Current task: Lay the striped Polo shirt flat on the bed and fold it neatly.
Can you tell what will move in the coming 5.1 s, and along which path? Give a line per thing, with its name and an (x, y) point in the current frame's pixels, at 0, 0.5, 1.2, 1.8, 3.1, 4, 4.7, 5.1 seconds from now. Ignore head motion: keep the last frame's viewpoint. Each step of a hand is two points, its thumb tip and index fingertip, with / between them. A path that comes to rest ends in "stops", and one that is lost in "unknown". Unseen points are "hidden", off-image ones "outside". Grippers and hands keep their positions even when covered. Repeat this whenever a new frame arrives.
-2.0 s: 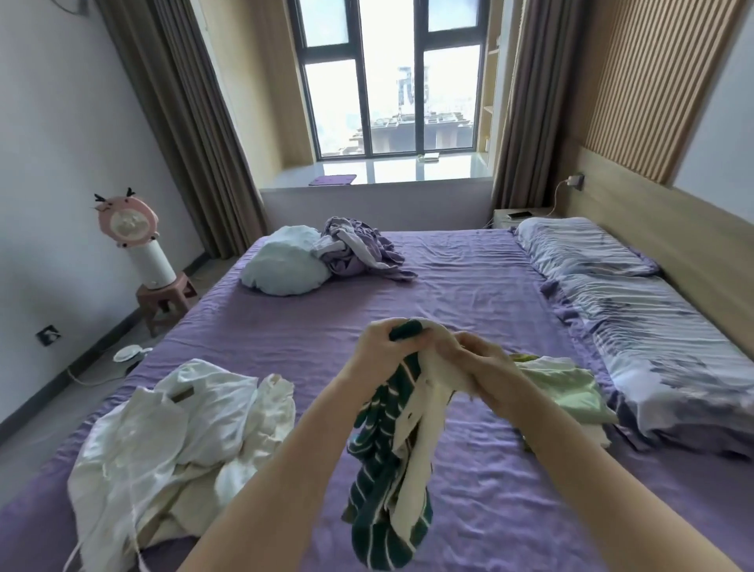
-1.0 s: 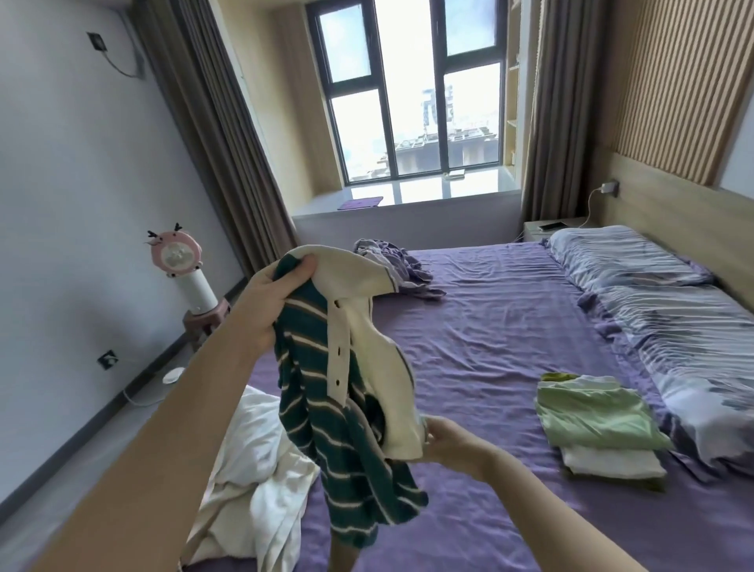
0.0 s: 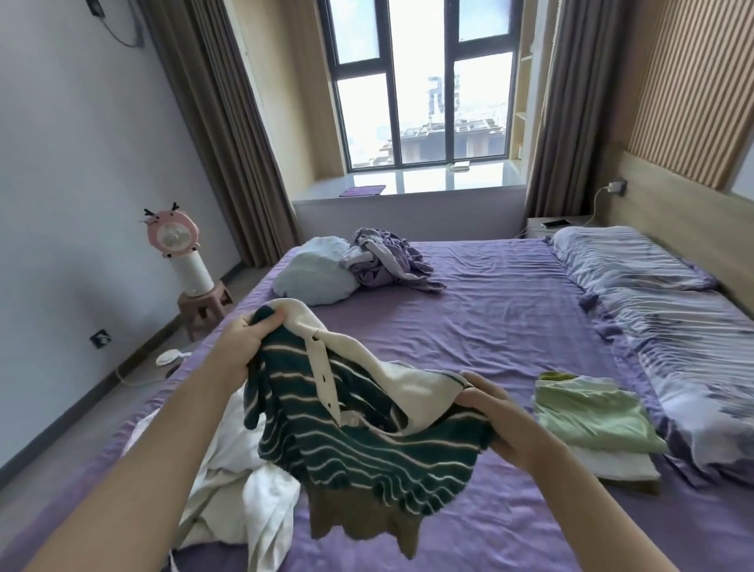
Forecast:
green striped polo shirt: (363, 436) (411, 460) (415, 529) (428, 484) (439, 484) (446, 492) (430, 485) (424, 486)
left hand: (287, 309)/(288, 312) (322, 382)/(331, 380) (368, 467)/(360, 480) (399, 409)/(397, 399) (431, 436)/(430, 436) (447, 421)/(444, 415) (389, 429)/(381, 434) (382, 440)/(363, 411)
right hand: (444, 396)/(444, 392) (503, 406)/(503, 411) (470, 470)/(470, 488) (489, 421)/(490, 423) (474, 450)/(484, 433) (492, 434)/(501, 434) (434, 446)/(441, 428) (421, 476)/(427, 450)

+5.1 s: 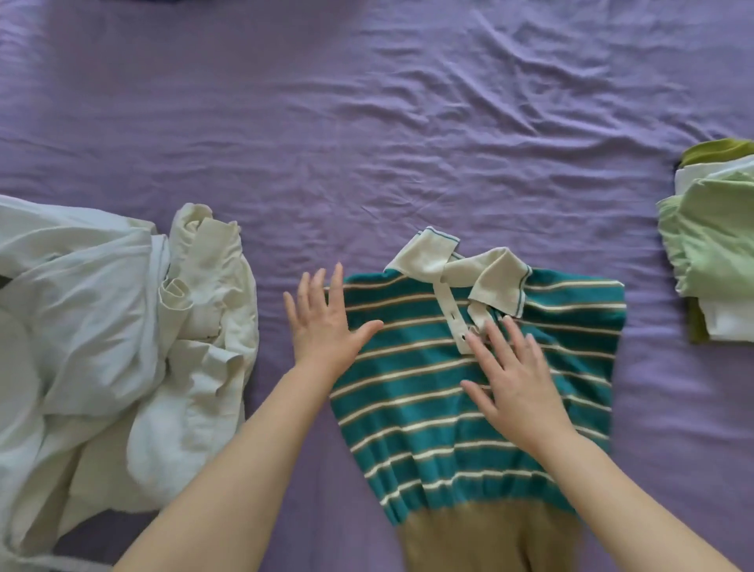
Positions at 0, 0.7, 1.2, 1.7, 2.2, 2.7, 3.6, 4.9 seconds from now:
left hand: (380, 319)/(335, 265) (374, 524)/(367, 545) (457, 516)/(467, 486) (495, 529)/(515, 461) (444, 359)/(458, 329) (455, 341)/(454, 333) (456, 342)/(466, 335) (452, 348)/(460, 336)
right hand: (462, 383)/(469, 332) (505, 558)/(500, 506) (561, 537)/(574, 494) (593, 554)/(598, 505) (496, 378)/(488, 355) (477, 353)/(476, 343) (466, 347)/(476, 334) (468, 343)/(478, 339)

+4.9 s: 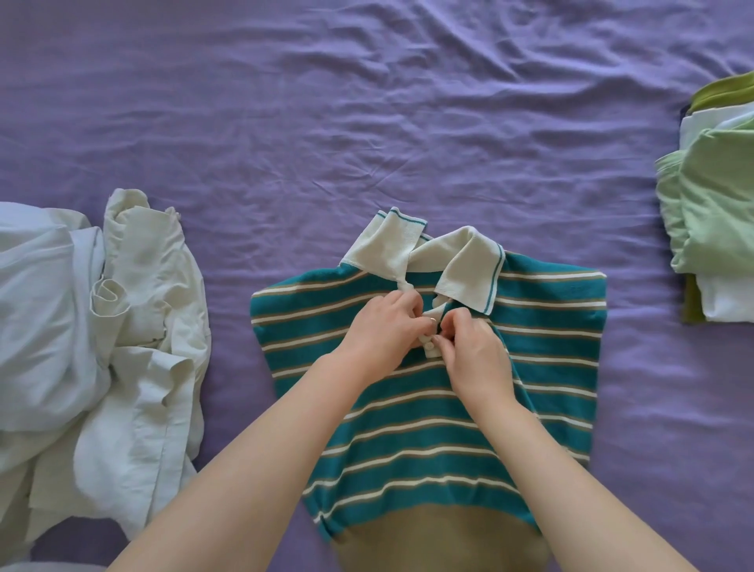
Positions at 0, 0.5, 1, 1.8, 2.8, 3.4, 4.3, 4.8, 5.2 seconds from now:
green striped polo shirt: (430, 401) (423, 401) (427, 392) (429, 386) (434, 388) (427, 373) (423, 384) (428, 375) (435, 377)
left hand: (418, 339)/(427, 324) (419, 304)/(411, 290) (418, 302)/(422, 299) (415, 302)/(428, 297) (421, 244)/(397, 220) (323, 255)/(311, 249) (363, 271)/(359, 251) (366, 221)/(361, 218) (441, 231)/(439, 228)
right hand: (435, 334)/(445, 329) (430, 313)/(431, 311) (431, 306)/(426, 306) (432, 311)/(437, 298) (456, 246)/(449, 228) (393, 242)/(387, 230) (420, 241)/(417, 244) (462, 245)/(460, 220) (466, 251)/(460, 224)

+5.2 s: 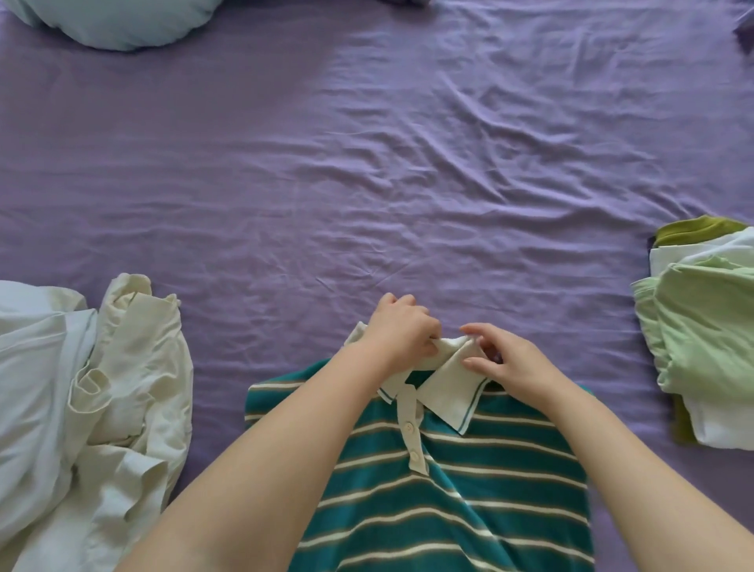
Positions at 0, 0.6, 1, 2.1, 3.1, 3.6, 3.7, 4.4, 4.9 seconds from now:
green striped polo shirt: (430, 495) (429, 495) (426, 498) (430, 534) (437, 560) (444, 490) (445, 485) (434, 442) (427, 449)
left hand: (438, 335)/(435, 330) (418, 411)/(411, 389) (484, 433)/(479, 363) outside outside (356, 462)/(357, 458) (352, 442)/(353, 438) (349, 470)/(338, 435) (263, 493)/(251, 488)
right hand: (462, 358)/(455, 330) (457, 335)/(459, 315) (541, 394)/(540, 367) outside outside (527, 465)/(521, 437) (534, 436)/(527, 425) (465, 526)/(458, 481) (443, 519)/(452, 452)

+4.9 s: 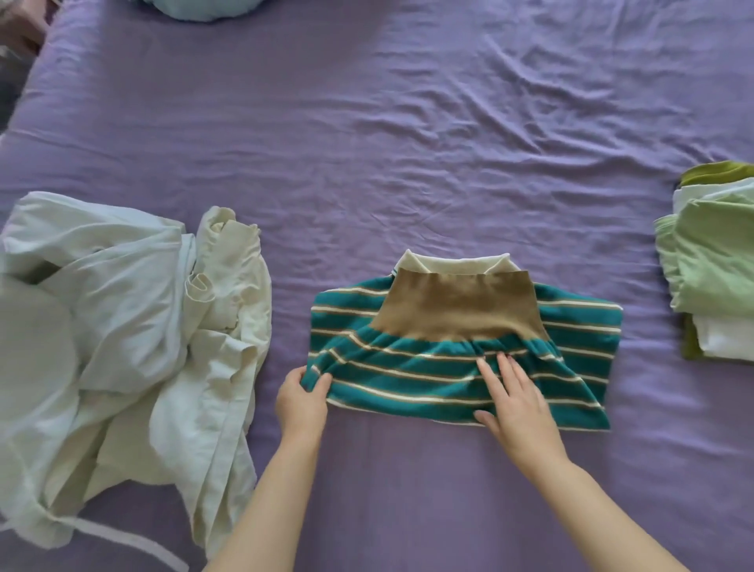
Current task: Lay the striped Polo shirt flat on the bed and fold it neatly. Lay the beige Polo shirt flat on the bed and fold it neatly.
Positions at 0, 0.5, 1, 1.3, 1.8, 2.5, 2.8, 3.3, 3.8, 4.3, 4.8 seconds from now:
green striped polo shirt: (462, 348) (462, 350) (462, 345) (498, 349) (527, 358) (562, 341) (711, 284) outside (736, 284) outside outside
left hand: (329, 374)/(319, 372) (331, 325)/(319, 325) (328, 287)/(377, 314) (390, 281)/(452, 306) (490, 338)/(467, 310) (540, 297)/(532, 297) (699, 245)/(698, 233) outside/(742, 200) outside outside/(749, 286) (645, 397)/(597, 385)
right hand: (473, 403)/(483, 351) (402, 360)/(408, 322) (358, 316)/(394, 300) (414, 327)/(455, 288) (583, 338)/(619, 309) (637, 303)/(645, 306) outside outside outside outside (689, 389)/(678, 354)

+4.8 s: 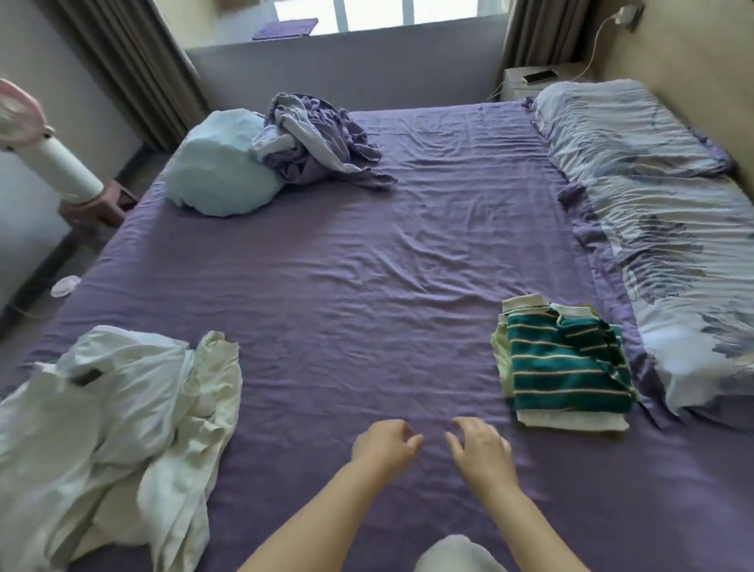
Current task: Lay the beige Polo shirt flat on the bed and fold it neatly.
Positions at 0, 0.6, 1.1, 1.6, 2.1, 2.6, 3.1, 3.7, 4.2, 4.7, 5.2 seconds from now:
beige polo shirt: (188, 454) (188, 454) (188, 454) (188, 454) (188, 455) (79, 440) (56, 430) (294, 538) outside outside outside
left hand: (421, 434)/(410, 433) (169, 493)/(176, 493) (139, 485)/(136, 469) (122, 494)/(130, 491) (135, 480)/(133, 480) (136, 423)/(130, 411) (89, 346)/(89, 353) (181, 226)/(229, 231) (158, 327)/(249, 320) (139, 339)/(139, 304) (169, 394)/(226, 448)
right hand: (445, 428)/(450, 411) (233, 470)/(246, 456) (171, 473)/(184, 464) (186, 443)/(190, 446) (195, 419)/(216, 413) (141, 385)/(136, 386) (137, 309)/(137, 319) (308, 404)/(350, 241) (296, 358)/(287, 360) (196, 380)/(132, 406) (149, 463)/(102, 504)

